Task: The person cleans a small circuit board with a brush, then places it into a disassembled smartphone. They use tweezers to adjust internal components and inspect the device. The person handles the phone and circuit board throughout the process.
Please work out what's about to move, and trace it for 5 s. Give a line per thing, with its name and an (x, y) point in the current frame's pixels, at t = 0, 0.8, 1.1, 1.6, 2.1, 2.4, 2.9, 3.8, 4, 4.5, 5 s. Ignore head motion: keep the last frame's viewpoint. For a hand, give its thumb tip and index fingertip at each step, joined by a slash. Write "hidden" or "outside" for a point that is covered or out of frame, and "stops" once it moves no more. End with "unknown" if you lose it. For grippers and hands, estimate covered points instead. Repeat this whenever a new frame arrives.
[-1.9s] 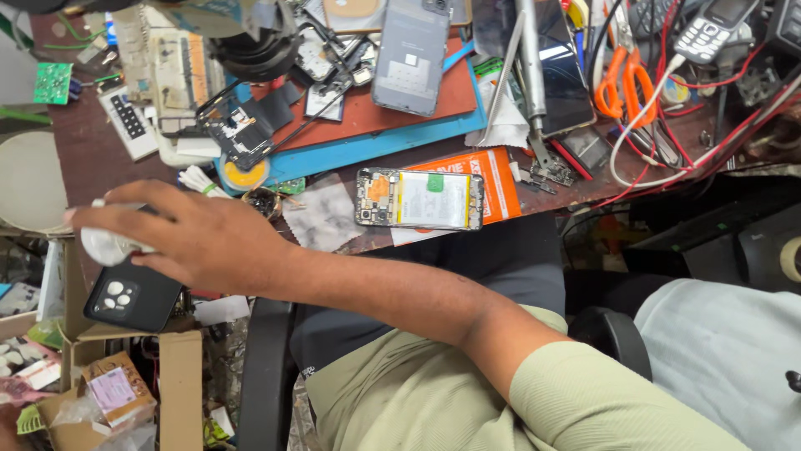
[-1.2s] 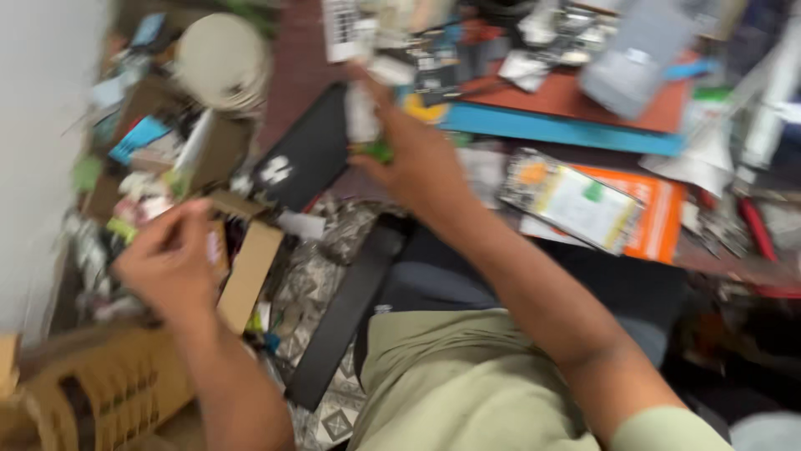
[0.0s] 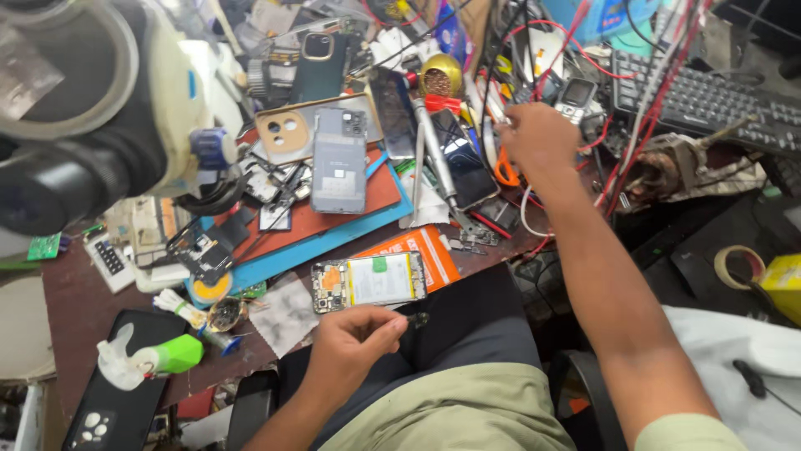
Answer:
small black circuit board: (417, 321) (411, 295) (392, 280) (427, 274) (427, 295) (405, 283) (376, 274) (382, 280) (382, 271) (388, 274) (388, 267)
white and orange toothbrush: (493, 103) (516, 103) (525, 103) (515, 224) (501, 221) (481, 240) (436, 315) (446, 301) (443, 300) (452, 280) (432, 315)
left hand: (398, 324)/(402, 324) (394, 303)/(400, 299) (378, 297)/(384, 285) (420, 292)/(420, 277) (341, 278)/(418, 230) (335, 262)/(423, 251) (291, 263)/(390, 221) (289, 265)/(395, 202) (285, 261)/(386, 191) (303, 251)/(407, 193) (301, 249)/(399, 194)
right hand: (499, 120)/(509, 112) (494, 99)/(510, 94) (535, 99)/(530, 122) (486, 271)/(498, 284) (442, 284)/(480, 275) (445, 288)/(475, 278) (452, 320)/(442, 308) (449, 302)/(462, 313) (448, 299)/(456, 304) (458, 291)/(450, 275) (449, 308)/(435, 293)

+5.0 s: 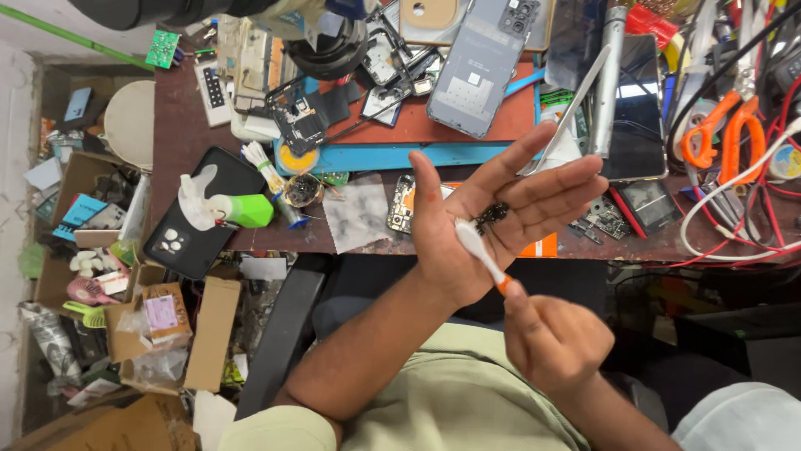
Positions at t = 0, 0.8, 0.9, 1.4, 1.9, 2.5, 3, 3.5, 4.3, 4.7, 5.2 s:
small black circuit board: (488, 218) (471, 230) (479, 218) (474, 222) (484, 213) (476, 223) (538, 280) (545, 309) (501, 262) (485, 249) (494, 243)
white and orange toothbrush: (509, 288) (520, 274) (518, 279) (537, 255) (506, 276) (561, 273) (643, 327) (579, 357) (650, 323) (565, 297) (528, 311)
left hand: (400, 157)/(543, 134) (397, 160)/(539, 134) (386, 162)/(528, 128) (393, 163)/(531, 138) (401, 156)/(536, 132) (394, 159)/(528, 134) (470, 193)/(609, 214) (471, 205)/(600, 216) (425, 195)/(544, 214) (402, 185)/(536, 180) (416, 184)/(543, 179)
right hand: (530, 288)/(526, 268) (523, 279)/(536, 304) (520, 279)/(532, 304) (512, 289)/(517, 293) (518, 270)/(525, 292) (569, 290)/(569, 269) (566, 300)/(603, 295) (556, 316)/(587, 338) (605, 338)/(623, 306) (568, 304)/(567, 280) (551, 303)/(559, 287)

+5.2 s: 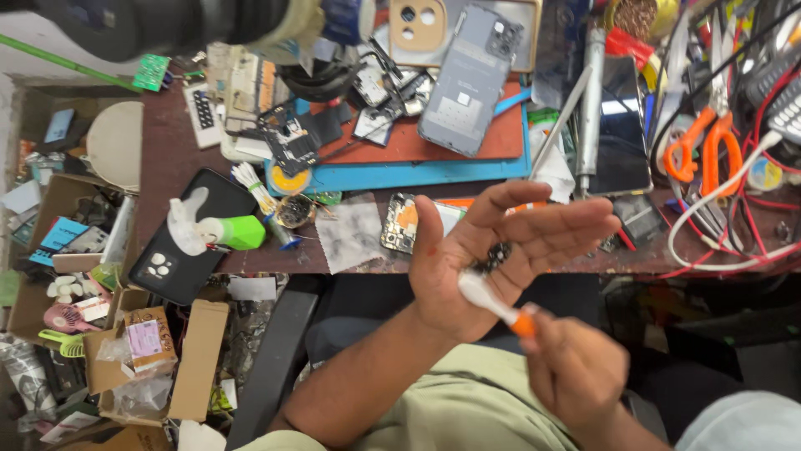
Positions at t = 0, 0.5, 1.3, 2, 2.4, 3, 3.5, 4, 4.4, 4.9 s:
small black circuit board: (492, 259) (486, 249) (479, 270) (469, 260) (473, 246) (464, 254) (467, 263) (451, 239) (476, 249) (482, 254)
white and orange toothbrush: (526, 326) (515, 313) (557, 303) (543, 295) (505, 312) (542, 287) (528, 297) (497, 295) (547, 277) (597, 305)
left hand: (412, 202)/(538, 195) (411, 199)/(529, 187) (409, 205)/(533, 205) (407, 194)/(513, 198) (397, 195)/(500, 185) (385, 199)/(493, 187) (394, 197)/(504, 191) (357, 191)/(458, 189) (392, 192)/(496, 190) (411, 188)/(510, 204)
right hand: (547, 317)/(555, 301) (534, 304)/(546, 297) (539, 316)/(553, 313) (529, 307)/(544, 297) (518, 302)/(531, 287) (528, 296)/(537, 276) (529, 302)/(541, 283) (508, 315)/(531, 290) (526, 291)/(542, 282) (580, 321)/(578, 301)

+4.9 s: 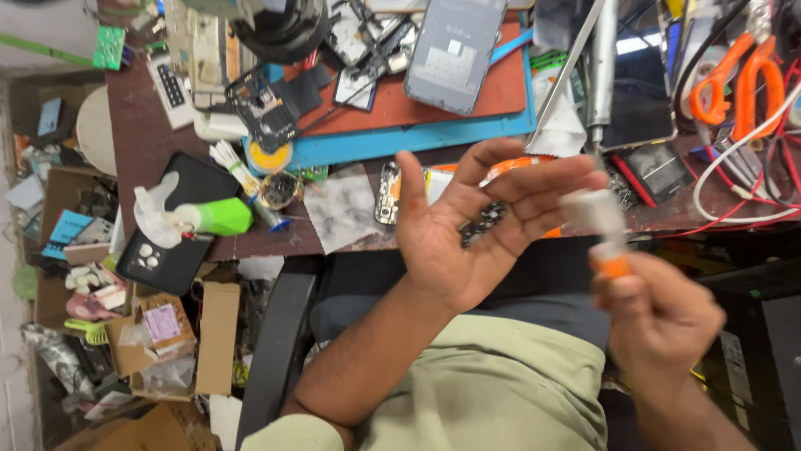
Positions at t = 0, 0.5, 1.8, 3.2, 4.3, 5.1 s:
small black circuit board: (482, 223) (544, 266) (501, 319) (528, 310) (530, 313) (525, 323)
white and orange toothbrush: (613, 268) (606, 311) (633, 329) (614, 336) (609, 334) (604, 330)
left hand: (400, 154)/(511, 164) (482, 191)/(600, 213) (474, 338)/(516, 281) (505, 347)/(530, 290) (519, 351)/(536, 296) (525, 354)/(541, 298)
right hand: (594, 287)/(591, 265) (555, 279)/(587, 292) (620, 328)/(631, 293) (601, 339)/(604, 301) (596, 338)/(599, 297) (585, 333)/(588, 295)

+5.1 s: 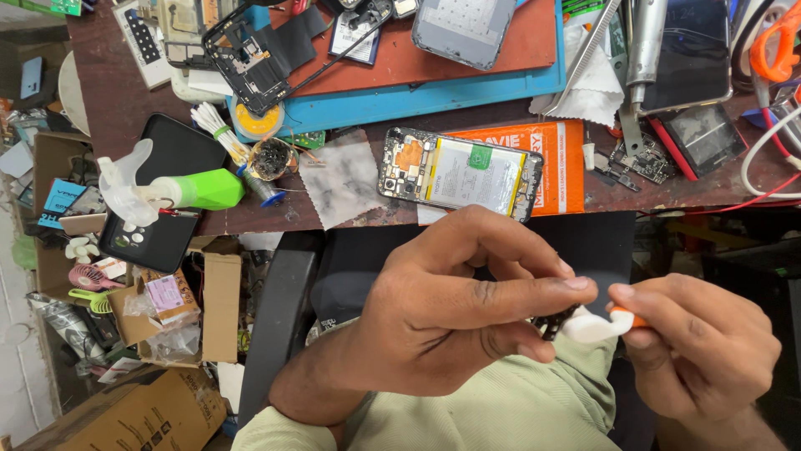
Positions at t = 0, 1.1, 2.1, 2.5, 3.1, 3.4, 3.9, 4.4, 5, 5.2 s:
small black circuit board: (554, 319) (537, 287) (515, 262) (523, 276) (517, 264) (497, 238) (513, 245) (518, 258) (513, 250) (511, 246)
white and orange toothbrush: (635, 319) (664, 310) (646, 290) (613, 293) (619, 268) (594, 345) (634, 278) (621, 275) (603, 274) (586, 304)
left hand: (552, 353)/(577, 292) (525, 309)/(546, 261) (496, 250)/(523, 231) (513, 262)/(541, 247) (510, 254)/(530, 232) (485, 223)/(518, 205) (501, 232)/(533, 209) (512, 246)/(537, 224) (508, 239)/(530, 215) (508, 234)/(527, 208)
right hand: (612, 322)/(618, 279) (649, 298)/(663, 269) (630, 286)/(652, 261) (602, 284)/(611, 259) (600, 264)/(604, 242) (597, 352)/(581, 318) (624, 271)/(640, 244) (614, 269)/(622, 243) (593, 274)/(600, 247) (598, 318)/(578, 287)

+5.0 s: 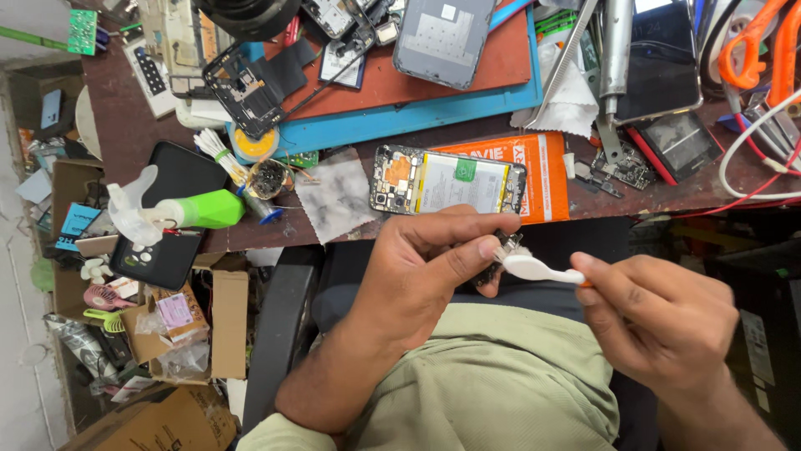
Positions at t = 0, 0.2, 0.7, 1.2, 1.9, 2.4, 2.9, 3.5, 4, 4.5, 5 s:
small black circuit board: (496, 258) (494, 254) (491, 260) (502, 267) (476, 216) (501, 228) (510, 243) (566, 303) (649, 264) (631, 270) (626, 285)
white and orange toothbrush: (588, 279) (575, 309) (662, 274) (601, 273) (634, 285) (628, 259) (575, 276) (653, 288) outside outside (792, 329)
left hand: (490, 248)/(511, 224) (491, 242)/(509, 218) (479, 248)/(512, 223) (495, 256)/(518, 231) (453, 202)/(477, 185) (497, 254)/(502, 168) (488, 280)/(484, 161) (537, 324)/(563, 208) (585, 298)/(614, 216) (562, 293)/(590, 241) (571, 308)/(600, 256)
right hand: (579, 279)/(583, 253) (587, 323)/(565, 293) (648, 268)/(660, 245) (592, 271)/(599, 251) (621, 277)/(629, 252) (618, 250)/(627, 228) (585, 281)/(582, 261) (589, 312)/(589, 267) (733, 286)/(732, 241) (717, 317)/(726, 251) (700, 321)/(707, 253)

